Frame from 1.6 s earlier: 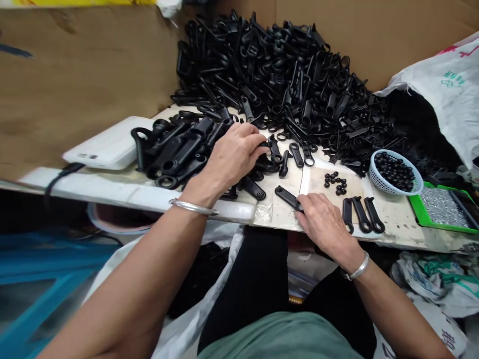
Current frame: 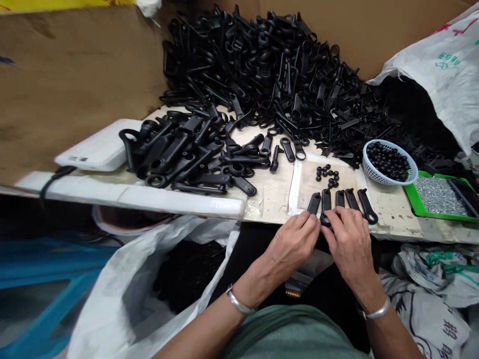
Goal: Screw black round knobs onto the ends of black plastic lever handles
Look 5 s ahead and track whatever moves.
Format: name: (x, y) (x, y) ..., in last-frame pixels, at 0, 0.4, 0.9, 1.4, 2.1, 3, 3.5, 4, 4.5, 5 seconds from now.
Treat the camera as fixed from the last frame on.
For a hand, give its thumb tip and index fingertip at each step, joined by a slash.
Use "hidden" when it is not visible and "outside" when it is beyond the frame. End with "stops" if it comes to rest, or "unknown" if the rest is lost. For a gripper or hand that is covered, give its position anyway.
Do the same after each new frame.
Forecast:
black plastic lever handle: (287, 150) (287, 150) (288, 145) (290, 169) (294, 212) (299, 204) stops
black round knob: hidden hidden hidden hidden (332, 183) (384, 197) (383, 197) (368, 194) (364, 193) (372, 194)
left hand: (314, 230)/(321, 225) (318, 220)/(319, 213) (290, 151)/(293, 157) (293, 179)/(295, 188) (301, 176)/(299, 187) (370, 227)/(380, 210) (363, 230)/(375, 218) (369, 229)/(376, 216) (368, 230)/(376, 216) (363, 233)/(375, 219)
right hand: (326, 225)/(325, 217) (325, 225)/(326, 214) (345, 229)/(343, 221) (376, 209)/(372, 202) (336, 182)/(336, 181) (384, 199)/(383, 192) (383, 198)/(381, 192) (369, 195)/(365, 191) (365, 194)/(361, 197) (373, 196)/(369, 191)

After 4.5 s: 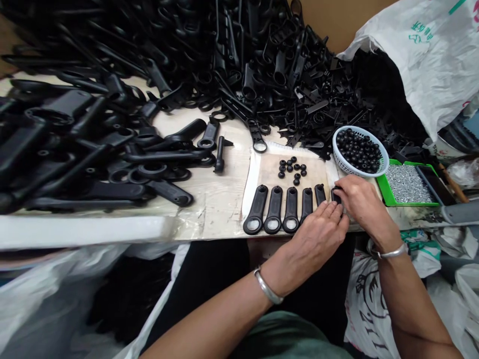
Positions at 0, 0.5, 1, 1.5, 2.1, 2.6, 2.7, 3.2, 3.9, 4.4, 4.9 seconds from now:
black round knob: hidden hidden hidden hidden hidden (304, 172) (305, 173) (320, 176) (329, 184) stops
left hand: (339, 231)/(348, 213) (335, 234)/(347, 217) (333, 236)/(347, 218) (335, 235)/(348, 216) (331, 230)/(345, 213) (325, 231)/(332, 211) (325, 231)/(332, 211) (325, 227)/(332, 209) stops
right hand: (337, 189)/(333, 192) (345, 191)/(342, 185) (343, 192)/(336, 189) (345, 190)/(340, 194) (361, 195)/(356, 184) (315, 172)/(311, 174) (308, 174)/(306, 173) (322, 180)/(318, 176) (330, 189)/(323, 182) (328, 187)/(324, 195) (338, 165)/(329, 158)

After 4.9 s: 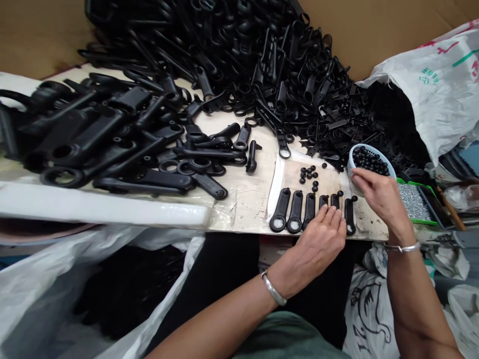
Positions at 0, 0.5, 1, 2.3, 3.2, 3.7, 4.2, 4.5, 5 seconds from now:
black round knob: (324, 166) (323, 163) (336, 179) (335, 199) (326, 196) (327, 196) (326, 196) hidden hidden
left hand: (336, 232)/(344, 217) (329, 233)/(333, 219) (327, 230)/(330, 218) (324, 231)/(331, 216) (324, 231)/(330, 214) (325, 231)/(330, 215) (324, 232)/(331, 215) (324, 234)/(331, 216) (312, 232)/(319, 217)
right hand: (353, 178)/(345, 171) (324, 166)/(321, 166) (335, 184)/(329, 177) (337, 201)/(335, 197) (328, 197)/(325, 198) (330, 198)/(326, 191) (328, 197)/(322, 193) (329, 187)/(322, 182) (317, 181)/(314, 184)

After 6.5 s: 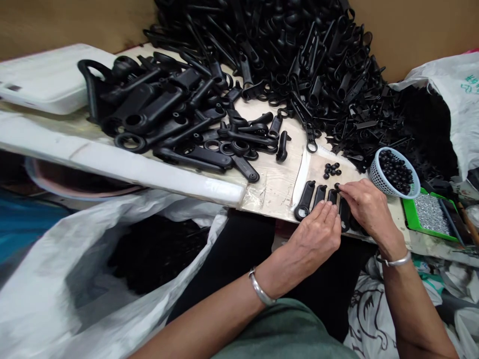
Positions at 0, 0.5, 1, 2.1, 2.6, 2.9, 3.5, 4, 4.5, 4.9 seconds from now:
black round knob: hidden hidden hidden (348, 180) (348, 186) (331, 185) stops
left hand: (333, 227)/(339, 213) (332, 230)/(339, 212) (332, 227)/(339, 212) (328, 228)/(337, 212) (319, 221)/(325, 209) (319, 219)/(325, 208) (319, 222)/(325, 209) (316, 224)/(326, 208) (320, 222)/(326, 210) (307, 221)/(316, 206)
right hand: (345, 193)/(338, 192) (343, 192)/(337, 195) (344, 194)/(337, 198) (348, 184)/(343, 181) (349, 190)/(343, 182) (331, 187)/(327, 182) (327, 188)/(326, 191) (328, 188)/(323, 185) (341, 174)/(338, 173) (344, 177)/(342, 173)

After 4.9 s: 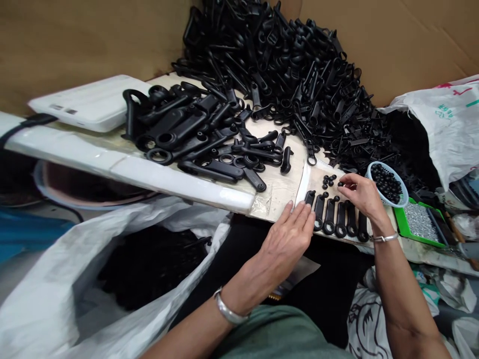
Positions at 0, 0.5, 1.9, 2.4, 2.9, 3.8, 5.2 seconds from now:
black round knob: (341, 184) (345, 190) (311, 192) stops
bunch of small silver screws: hidden hidden hidden hidden hidden (417, 225) (348, 260)
left hand: (307, 227)/(315, 213) (297, 228)/(311, 213) (300, 226)/(311, 213) (299, 227)/(308, 214) (309, 234)/(324, 221) (357, 254)/(365, 266) (346, 239)/(366, 246)
right hand: (339, 187)/(338, 184) (347, 193)/(340, 183) (312, 193)/(312, 194) (380, 182)/(372, 177) (410, 224)/(407, 221) (416, 222)/(413, 219) (366, 258)/(355, 249)

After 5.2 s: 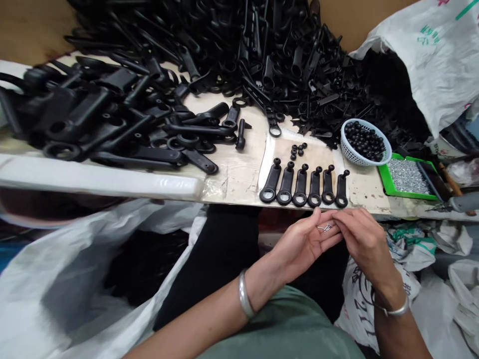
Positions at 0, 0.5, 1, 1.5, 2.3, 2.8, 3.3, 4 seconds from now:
bunch of small silver screws: (325, 228) (323, 226) (322, 226) (320, 223) (317, 223) (317, 220) (316, 220) (314, 215)
left hand: (321, 208)/(343, 211) (319, 207)/(337, 213) (315, 204)/(337, 210) (309, 199)/(339, 206) (302, 196)/(330, 203) (299, 194)/(327, 200) (299, 193)/(328, 199) (293, 190)/(324, 192)
right hand: (343, 223)/(330, 216) (355, 170)/(353, 167) (350, 170)/(346, 167) (332, 223)/(319, 221) (337, 161)/(333, 162) (336, 161)/(333, 163) (338, 162)/(335, 161) (331, 202)/(326, 202)

